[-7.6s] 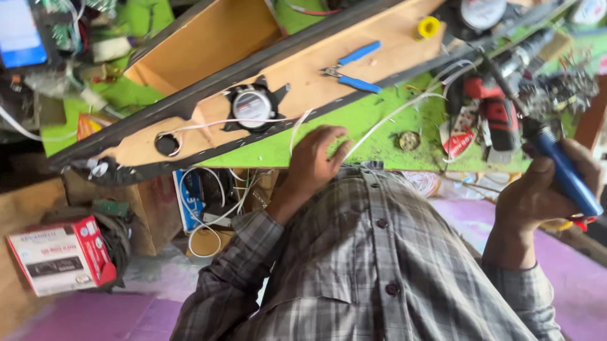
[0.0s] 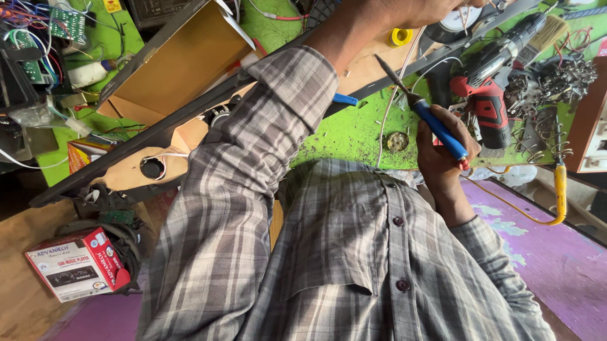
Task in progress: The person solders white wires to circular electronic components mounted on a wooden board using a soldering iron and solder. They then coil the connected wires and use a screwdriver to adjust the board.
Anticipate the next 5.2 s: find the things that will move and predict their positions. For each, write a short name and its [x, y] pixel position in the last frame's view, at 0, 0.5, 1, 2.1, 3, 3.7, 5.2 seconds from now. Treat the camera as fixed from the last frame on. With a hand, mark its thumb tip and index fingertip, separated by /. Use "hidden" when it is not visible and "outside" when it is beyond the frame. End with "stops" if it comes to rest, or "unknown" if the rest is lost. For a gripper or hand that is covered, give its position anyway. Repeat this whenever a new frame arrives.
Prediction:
blue-handled soldering iron: [422, 109] [417, 106] [425, 124] [516, 125] [517, 128] [555, 159] outside
long white wire: hidden hidden [387, 100] [392, 101] [392, 100] [400, 92] hidden
right hand: [422, 117]/[436, 107] [418, 115]/[431, 104] [432, 136]/[446, 124] [522, 145]/[543, 132] [523, 148]/[544, 135] [570, 187]/[578, 168] outside

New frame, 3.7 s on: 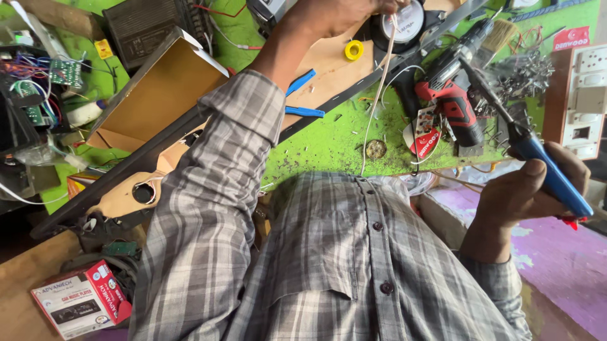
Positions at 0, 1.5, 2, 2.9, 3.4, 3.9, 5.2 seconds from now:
blue-handled soldering iron: [525, 142] [586, 99] [567, 95] outside [507, 1] [526, 5] outside
long white wire: [377, 99] hidden [349, 124] [344, 124] [346, 104] [348, 84] hidden
left hand: [392, 2]/[389, 5] [415, 33]/[404, 25] [359, 6]/outside [339, 25]/[335, 28] [340, 53]/[335, 48] [341, 36]/[341, 23] [339, 19]/[332, 15]
right hand: [540, 166]/[550, 150] outside [598, 118]/outside [488, 0]/outside [551, 10]/outside [564, 19]/outside outside

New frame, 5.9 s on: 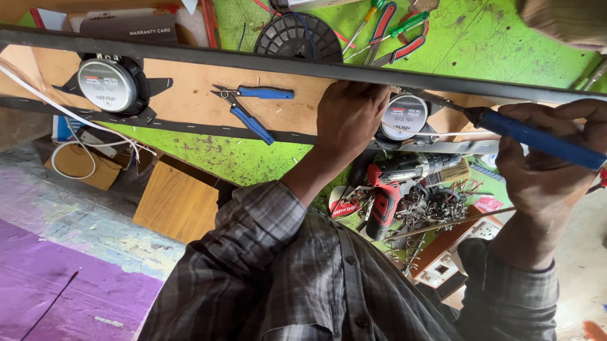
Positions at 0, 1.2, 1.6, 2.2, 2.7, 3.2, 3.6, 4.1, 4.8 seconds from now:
blue-handled soldering iron: [493, 120] [498, 109] [517, 125] [586, 218] [572, 228] [564, 227] [561, 222] [559, 220] [545, 204]
short white wire: [451, 134] [451, 134] [451, 134] [451, 134] [451, 134] [451, 134] [451, 134] [470, 139] [460, 148]
left hand: [388, 94]/[388, 80] [389, 82]/[382, 83] [387, 82]/[381, 82] [389, 85]/[385, 83] [389, 83]/[384, 82] [391, 85]/[388, 84] [390, 84]/[385, 84] [397, 104]/[398, 93] [398, 112]/[404, 95]
right hand: [508, 138]/[549, 120] [509, 121]/[555, 103] [539, 150]/[553, 137] outside/[602, 234] [596, 265]/[596, 239] [587, 260]/[590, 239] [584, 254]/[587, 234] [584, 251]/[597, 235] [572, 233]/[582, 214]

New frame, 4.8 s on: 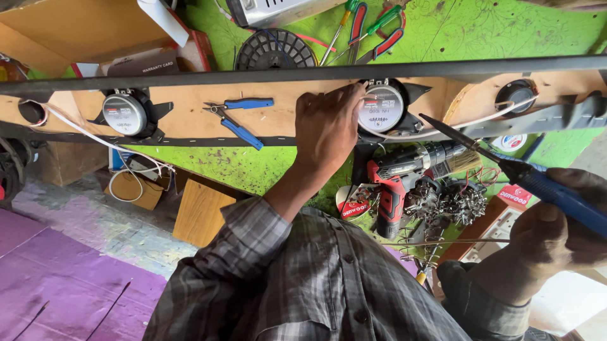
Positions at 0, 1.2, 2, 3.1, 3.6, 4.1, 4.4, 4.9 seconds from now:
blue-handled soldering iron: [527, 177] [479, 125] [478, 119] [489, 113] [490, 108] [489, 108] [489, 103] [490, 102]
short white wire: [441, 131] [432, 124] [428, 127] [433, 122] [438, 121] stops
left hand: [362, 101]/[364, 84] [367, 87]/[364, 86] [356, 97]/[365, 75] [359, 96]/[371, 76] [364, 98]/[376, 73] [364, 95]/[377, 70] [359, 97]/[377, 70] [356, 102]/[379, 68]
right hand: [553, 205]/[576, 185] [479, 139]/[531, 136] [475, 129]/[520, 123] [491, 125]/[530, 126] [497, 120]/[538, 120] [497, 124]/[555, 110] [498, 114]/[544, 111] [505, 112]/[541, 110]

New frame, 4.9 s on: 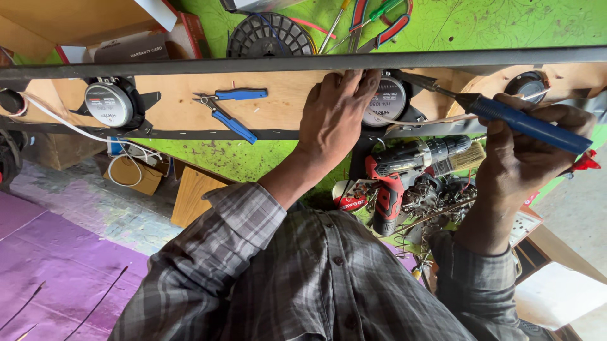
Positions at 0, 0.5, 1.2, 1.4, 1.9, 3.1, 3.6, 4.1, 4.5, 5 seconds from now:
blue-handled soldering iron: [486, 108] [485, 121] [483, 113] [497, 118] [519, 180] hidden hidden hidden [324, 319] [315, 221]
yellow solder spool: hidden hidden hidden hidden hidden [341, 118] [341, 118] [341, 118] [345, 113] [275, 204]
short white wire: [432, 122] [431, 123] [430, 124] [431, 122] [435, 125] [465, 126] stops
left hand: [348, 102]/[372, 67] [350, 101]/[370, 68] [350, 106]/[374, 68] [350, 103]/[371, 68] [352, 103]/[371, 69] [348, 111]/[367, 88] [283, 189]/[283, 176] [320, 158]/[321, 131] [353, 99]/[364, 77] [287, 185]/[299, 165]
right hand: [500, 120]/[538, 119] [494, 134]/[537, 138] [493, 124]/[538, 124] [511, 131]/[554, 127] [543, 204]/[571, 203] unknown

